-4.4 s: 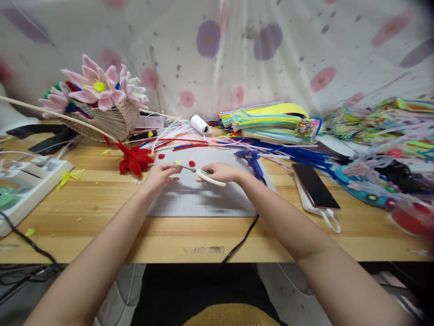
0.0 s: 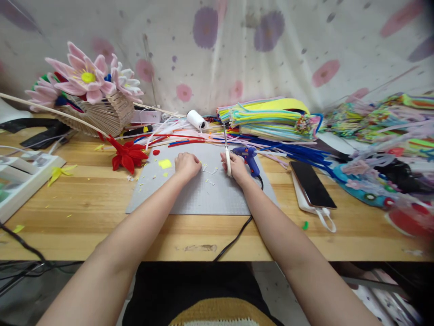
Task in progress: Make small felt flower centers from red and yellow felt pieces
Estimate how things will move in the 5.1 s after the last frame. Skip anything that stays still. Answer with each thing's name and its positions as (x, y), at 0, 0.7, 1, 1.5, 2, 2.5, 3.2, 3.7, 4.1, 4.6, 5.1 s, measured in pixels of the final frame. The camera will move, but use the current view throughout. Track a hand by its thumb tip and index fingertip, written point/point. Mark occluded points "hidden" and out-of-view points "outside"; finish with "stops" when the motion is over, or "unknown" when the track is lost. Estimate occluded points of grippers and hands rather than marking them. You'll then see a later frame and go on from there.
white-handled scissors: hidden (229, 155) (227, 154) (227, 154) (227, 154) (226, 155) (226, 155) (219, 157) (220, 157) (221, 157) (225, 155)
left hand: (200, 164)/(198, 164) (204, 165)/(201, 166) (205, 162)/(201, 165) (204, 164)/(202, 163) (206, 162)/(202, 163) (206, 161)/(206, 159) (212, 162)/(210, 164) (206, 163)/(207, 163) (204, 157)/(205, 157) (208, 180)/(208, 178) (198, 162)/(198, 163)

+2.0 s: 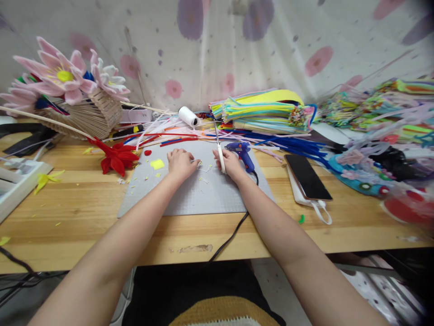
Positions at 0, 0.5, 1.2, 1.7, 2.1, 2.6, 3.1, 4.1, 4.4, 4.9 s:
left hand: (199, 160)/(195, 161) (199, 159)/(199, 157) (206, 160)/(204, 162) (200, 161)/(201, 161) (197, 155)/(198, 155) (202, 178)/(202, 177) (191, 161)/(190, 162) (191, 156)/(192, 162) (187, 156)/(192, 159) (189, 153)/(190, 153)

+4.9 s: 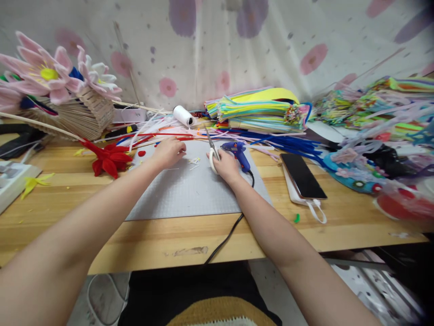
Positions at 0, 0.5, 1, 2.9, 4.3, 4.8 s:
white-handled scissors: (213, 153) (208, 158) (204, 157) (204, 164) stops
left hand: (184, 154)/(185, 154) (163, 161)/(163, 161) (149, 160)/(154, 162) (144, 162)/(145, 163) (168, 171)/(169, 172) (167, 169)/(169, 170)
right hand: (207, 155)/(211, 159) (213, 163)/(219, 157) (211, 161)/(208, 155) (222, 166)/(227, 170) (212, 167)/(206, 167) (187, 169)/(186, 169)

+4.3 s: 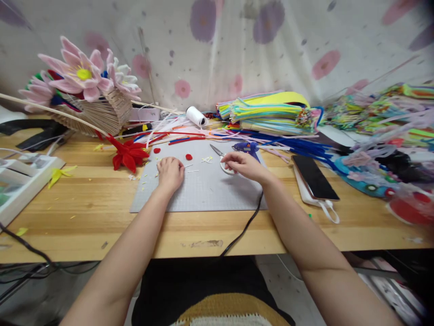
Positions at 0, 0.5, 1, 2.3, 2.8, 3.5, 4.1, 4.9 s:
left hand: (182, 167)/(182, 168) (181, 166)/(182, 167) (183, 166)/(182, 167) (184, 169)/(183, 161) (183, 163)/(182, 157) (201, 166)/(197, 168) (194, 161)/(192, 163) (207, 172)/(202, 173)
right hand: (227, 164)/(220, 164) (200, 166)/(199, 166) (191, 168)/(188, 161) (217, 148)/(218, 139) (203, 170)/(201, 167) (203, 164)/(200, 168) (206, 160)/(203, 162) (203, 172)/(205, 172)

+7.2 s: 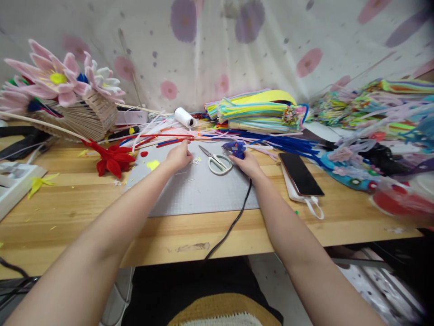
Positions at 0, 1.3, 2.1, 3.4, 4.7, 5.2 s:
blue hot glue gun: (237, 150) (229, 147) (224, 150) (197, 163) stops
thin white stamen stem: hidden hidden (190, 179) (178, 172) stops
left hand: (191, 158)/(192, 143) (138, 160)/(131, 155) (187, 181)/(189, 177) (176, 167)/(165, 166) stops
right hand: (229, 156)/(233, 154) (227, 151)/(229, 152) (222, 152)/(223, 159) (200, 167)/(206, 174) (199, 170)/(201, 170) (200, 169)/(203, 168)

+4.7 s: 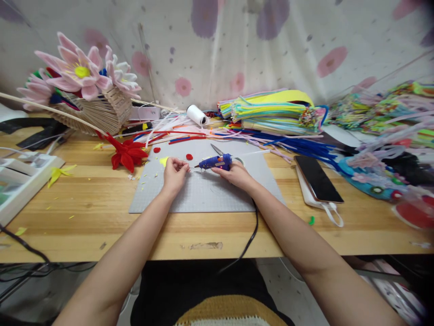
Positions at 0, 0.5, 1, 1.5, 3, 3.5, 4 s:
blue hot glue gun: (217, 163) (219, 161) (216, 162) (216, 163) (248, 153) stops
thin white stamen stem: (191, 168) (190, 168) (191, 167) (191, 167) (146, 144) stops
left hand: (188, 165)/(179, 163) (188, 164)/(178, 163) (188, 164)/(178, 162) (188, 164)/(178, 162) (151, 151)/(144, 155) (140, 152)/(135, 151) (143, 152)/(138, 154)

